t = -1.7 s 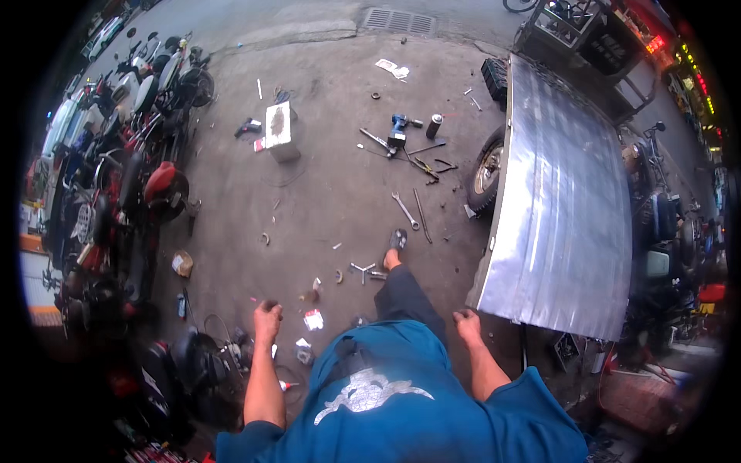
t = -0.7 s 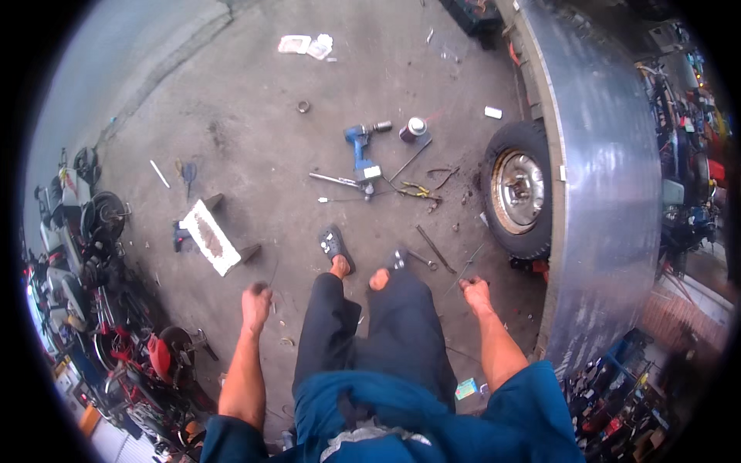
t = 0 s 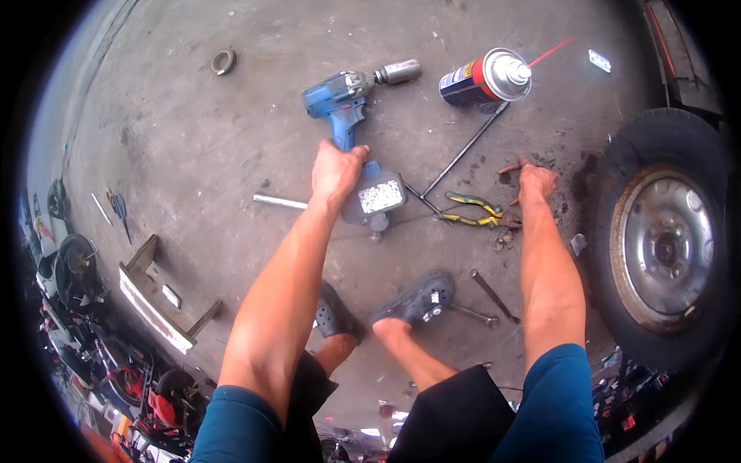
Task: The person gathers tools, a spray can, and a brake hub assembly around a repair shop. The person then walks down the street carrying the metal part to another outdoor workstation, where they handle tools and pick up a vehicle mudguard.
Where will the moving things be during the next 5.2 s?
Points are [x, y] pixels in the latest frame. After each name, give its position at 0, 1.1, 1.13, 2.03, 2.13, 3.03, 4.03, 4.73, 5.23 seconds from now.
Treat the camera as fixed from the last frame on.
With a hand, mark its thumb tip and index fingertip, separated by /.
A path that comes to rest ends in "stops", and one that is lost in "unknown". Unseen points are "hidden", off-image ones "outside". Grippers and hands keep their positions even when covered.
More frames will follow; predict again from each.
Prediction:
blue cordless impact wrench: [348, 133] hidden hidden outside outside outside [610, 450] [641, 425] [648, 394]
large steel socket: [401, 72] hidden hidden outside outside outside [589, 448] [646, 388] [651, 333]
pliers with reddish-brown handles: [520, 176] hidden hidden outside outside outside hidden [646, 407] [655, 352]
left hand: [362, 151]/[340, 151] outside outside outside outside outside [601, 448]/[600, 445] [631, 423]/[629, 423] [636, 401]/[635, 397]

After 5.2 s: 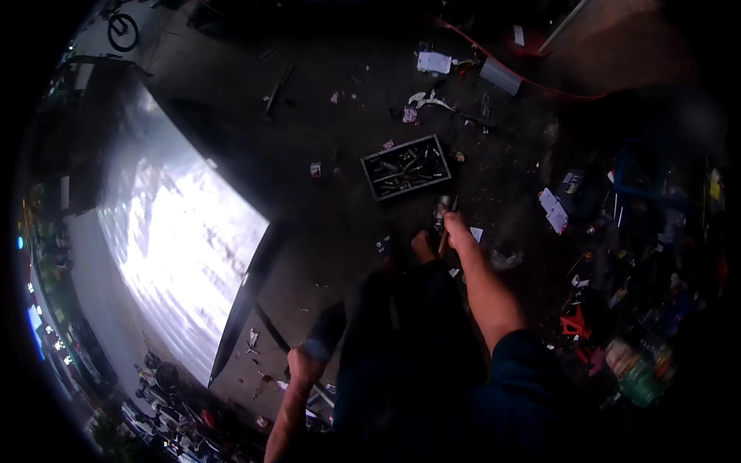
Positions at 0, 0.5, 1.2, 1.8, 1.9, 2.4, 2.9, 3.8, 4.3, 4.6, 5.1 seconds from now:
blue cordless impact wrench: [321, 340] [326, 341] [345, 253] [542, 265] [550, 254] [582, 230] [579, 241] [621, 280] [635, 299] [617, 303] [571, 296]
large steel socket: [443, 207] [425, 161] hidden hidden hidden hidden hidden hidden hidden hidden hidden
pliers with reddish-brown handles: [447, 234] [450, 187] [509, 372] [573, 359] [594, 354] [625, 323] [692, 252] hidden hidden hidden hidden
left hand: [323, 352]/[314, 345] [329, 350]/[329, 347] [344, 283]/[329, 274] [545, 301]/[541, 288] [556, 282]/[555, 270] [589, 261]/[583, 245] [586, 270]/[584, 265] [630, 298]/[627, 291] [636, 313]/[648, 288] [618, 318]/[627, 297] [578, 325]/[579, 314]
right hand: [440, 205]/[442, 207] [445, 187]/[455, 182] [520, 363]/[516, 361] [579, 360]/[577, 355] [600, 356]/[599, 347] [628, 326]/[627, 320] [696, 256]/[696, 250] [666, 267]/[654, 270] [653, 296]/[643, 293] [629, 312]/[624, 302] [578, 303]/[580, 294]

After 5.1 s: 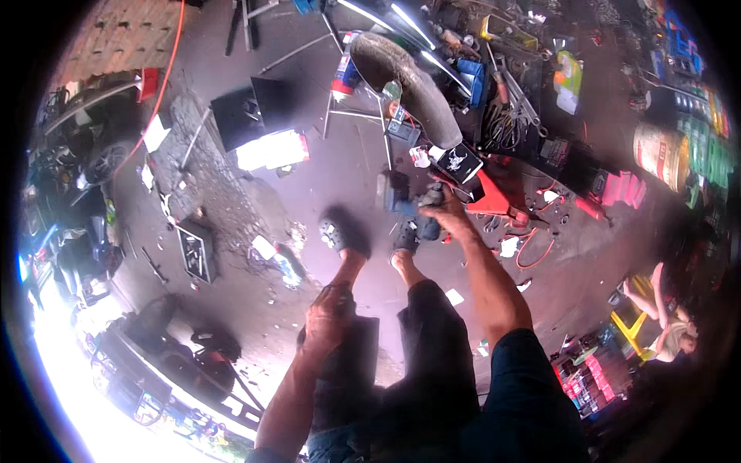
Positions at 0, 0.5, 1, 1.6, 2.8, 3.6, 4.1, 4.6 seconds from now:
blue cordless impact wrench: [410, 207] [430, 192] [430, 192] [430, 192] [430, 192] [430, 192] [430, 192] hidden
curved black mudguard: [411, 87] [411, 87] [394, 105] [209, 403] outside outside outside outside
left hand: [355, 306]/[348, 285] [378, 293]/[374, 277] [355, 289]/[348, 274] [294, 437]/[311, 397] outside outside outside outside
right hand: [420, 215]/[426, 189] [466, 188]/[476, 173] [427, 158]/[427, 160] [337, 411]/[342, 420] [306, 457]/[317, 441] [294, 427]/[305, 424] [354, 432]/[360, 429] [337, 458]/[341, 438]

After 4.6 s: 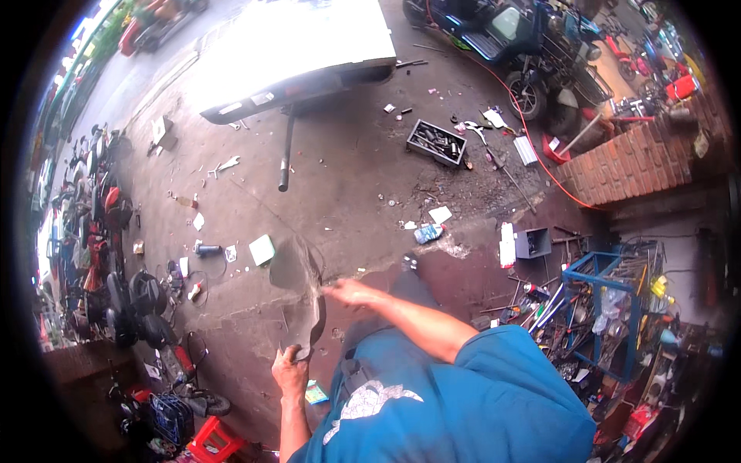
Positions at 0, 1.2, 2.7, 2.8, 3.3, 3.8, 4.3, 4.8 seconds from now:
curved black mudguard: [302, 294] [310, 388] [174, 248] [172, 246] [148, 200] [150, 179] [145, 142] [151, 95]
left hand: [307, 354]/[299, 349] [318, 396]/[316, 405] [171, 253]/[172, 263] [169, 250]/[170, 259] [145, 209]/[146, 216] [145, 183]/[145, 191] [139, 146]/[138, 151] [141, 101]/[140, 104]
right hand: [323, 290]/[335, 289] [351, 211]/[355, 211] [263, 145]/[266, 146] [257, 143]/[259, 144] [222, 142]/[226, 144] [223, 104]/[226, 105] [219, 97]/[222, 99] [194, 111]/[198, 117]

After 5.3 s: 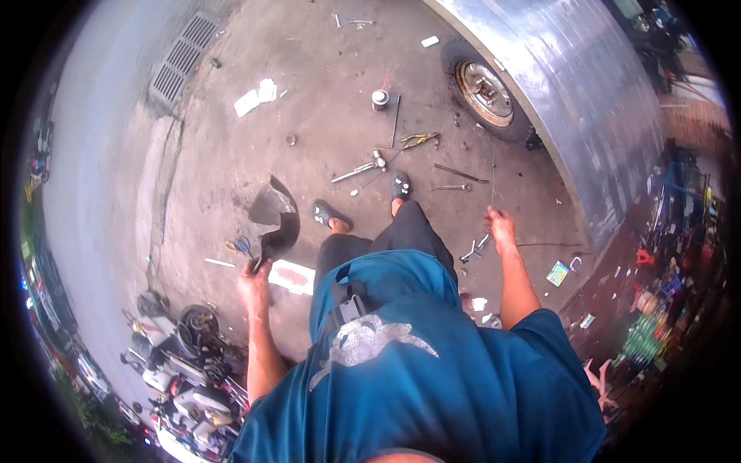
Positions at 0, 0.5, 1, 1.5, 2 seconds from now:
curved black mudguard: [276, 220] [236, 217] [222, 209] [189, 146] [190, 42]
left hand: [268, 263]/[265, 261] [239, 253]/[236, 252] [224, 232]/[222, 236] [179, 163]/[178, 173] [182, 60]/[181, 65]
right hand: [490, 210]/[490, 212] [410, 232]/[410, 232] [386, 114]/[390, 118] outside/[372, 1] [343, 32]/[352, 31]

